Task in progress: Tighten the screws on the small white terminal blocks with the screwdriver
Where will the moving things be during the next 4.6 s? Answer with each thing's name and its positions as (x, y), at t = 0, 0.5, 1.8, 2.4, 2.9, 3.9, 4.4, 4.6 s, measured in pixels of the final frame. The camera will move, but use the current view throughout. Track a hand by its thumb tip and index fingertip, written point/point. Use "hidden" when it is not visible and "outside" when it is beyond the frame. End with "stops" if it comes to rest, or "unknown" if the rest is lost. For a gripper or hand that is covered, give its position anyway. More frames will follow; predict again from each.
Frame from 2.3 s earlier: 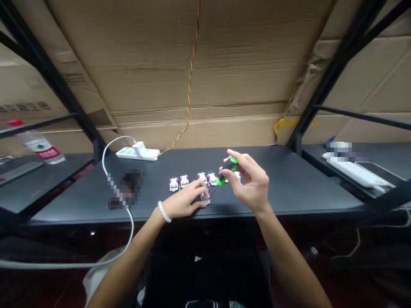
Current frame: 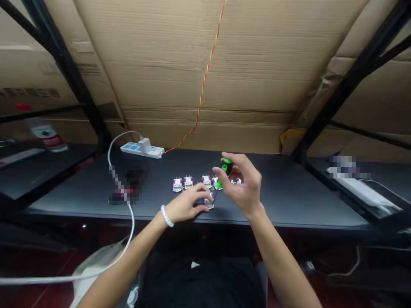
right hand: (215, 170)/(219, 156) (218, 173)/(213, 157) (217, 173)/(207, 154) (210, 174)/(211, 161) (220, 173)/(209, 159) (216, 174)/(213, 163) (219, 171)/(213, 155) (214, 173)/(212, 160)

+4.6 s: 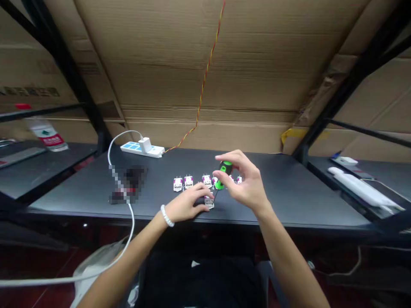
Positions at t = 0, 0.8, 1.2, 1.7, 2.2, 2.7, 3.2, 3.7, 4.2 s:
green and black screwdriver: (223, 176) (222, 177) (221, 175) (224, 176) (222, 177) (223, 174) (238, 176) (253, 178) (252, 179)
small white terminal block: (209, 202) (209, 202) (209, 202) (209, 202) (209, 201) (209, 202) (203, 208) (160, 183) hidden
left hand: (210, 209)/(214, 202) (211, 209)/(213, 202) (210, 209)/(213, 202) (210, 209)/(214, 202) (210, 209)/(213, 202) (211, 209)/(214, 202) (204, 214)/(210, 205) (158, 189)/(166, 181) (179, 194)/(184, 180)
right hand: (215, 173)/(213, 160) (211, 177)/(211, 162) (221, 169)/(213, 159) (217, 171)/(216, 167) (220, 172)/(214, 162) (223, 171)/(218, 155) (238, 172)/(240, 154) (252, 176)/(255, 159) (251, 178)/(254, 161)

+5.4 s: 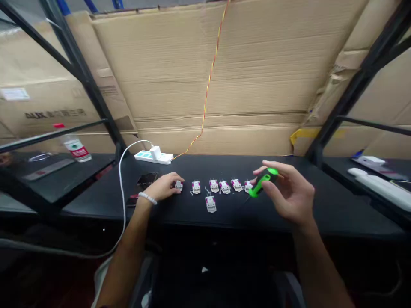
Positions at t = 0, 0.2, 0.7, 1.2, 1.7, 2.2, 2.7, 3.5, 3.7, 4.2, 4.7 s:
green and black screwdriver: (262, 183) (262, 183) (264, 184) (264, 184) (263, 186) (262, 187) (227, 207) stops
left hand: (180, 191)/(185, 183) (185, 193)/(191, 184) (191, 193)/(193, 197) (193, 196)/(193, 200) (193, 196)/(195, 200) (194, 195)/(196, 200) (208, 199)/(212, 206) (211, 199)/(208, 198) (210, 200)/(207, 198) (211, 199)/(209, 198) (208, 200)/(209, 205)
right hand: (261, 182)/(263, 164) (260, 182)/(262, 164) (263, 183)/(266, 165) (263, 183)/(264, 165) (261, 184)/(263, 165) (261, 187)/(262, 167) (216, 205)/(213, 205) (217, 205)/(213, 204) (217, 205)/(214, 205) (217, 205)/(214, 205) (216, 207)/(211, 206)

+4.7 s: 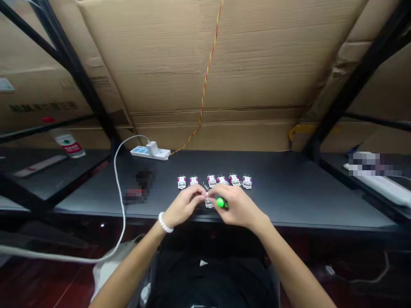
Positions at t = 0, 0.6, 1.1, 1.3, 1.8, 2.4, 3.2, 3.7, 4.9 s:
green and black screwdriver: (222, 203) (229, 199) (231, 197) (233, 196) (233, 196) (235, 195) (238, 194) (248, 193) (228, 176)
left hand: (206, 195)/(206, 200) (208, 201)/(209, 205) (206, 202)/(208, 206) (206, 201)/(208, 205) (206, 201)/(208, 205) (206, 201)/(208, 205) (205, 200)/(207, 205) (206, 199)/(208, 205) (207, 204)/(207, 205)
right hand: (213, 202)/(208, 202) (221, 196)/(217, 197) (222, 193)/(218, 194) (223, 192)/(219, 193) (224, 192)/(220, 193) (225, 190)/(221, 192) (226, 191)/(223, 189) (236, 194)/(228, 186) (227, 176)/(231, 162)

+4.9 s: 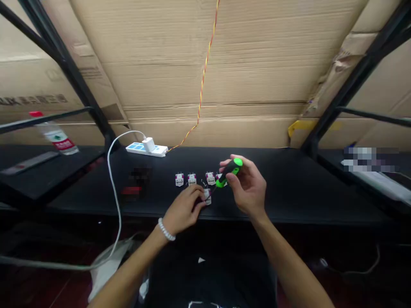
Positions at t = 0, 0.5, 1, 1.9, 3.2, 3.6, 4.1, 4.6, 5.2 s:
green and black screwdriver: (228, 174) (223, 174) (211, 172) (209, 170) (211, 173) (210, 174) (207, 174) stops
right hand: (226, 173)/(231, 159) (221, 175)/(226, 157) (215, 167)/(205, 153) (212, 163)/(200, 150) (207, 173)/(201, 156) (206, 175)/(199, 159) (200, 176)/(194, 158) (209, 170)/(192, 156) (210, 171)/(196, 157)

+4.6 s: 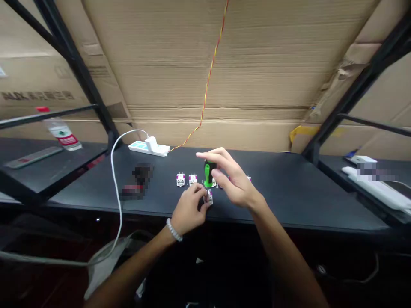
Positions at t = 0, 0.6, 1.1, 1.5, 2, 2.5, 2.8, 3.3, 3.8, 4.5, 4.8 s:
left hand: (207, 202)/(209, 202) (207, 202)/(209, 202) (207, 203)/(209, 202) (207, 203)/(209, 203) (207, 202)/(210, 202) (207, 203)/(210, 203) (207, 202)/(210, 202) (206, 205)/(210, 203) (208, 204)/(209, 203) (207, 201)/(208, 205) (209, 203)/(213, 192)
right hand: (212, 171)/(195, 157) (212, 172)/(200, 157) (208, 171)/(199, 160) (206, 173)/(199, 155) (206, 175)/(198, 160) (209, 173)/(196, 159) (205, 175)/(197, 159) (204, 178)/(199, 162) (204, 175)/(196, 162) (211, 176)/(203, 160) (214, 173)/(203, 157)

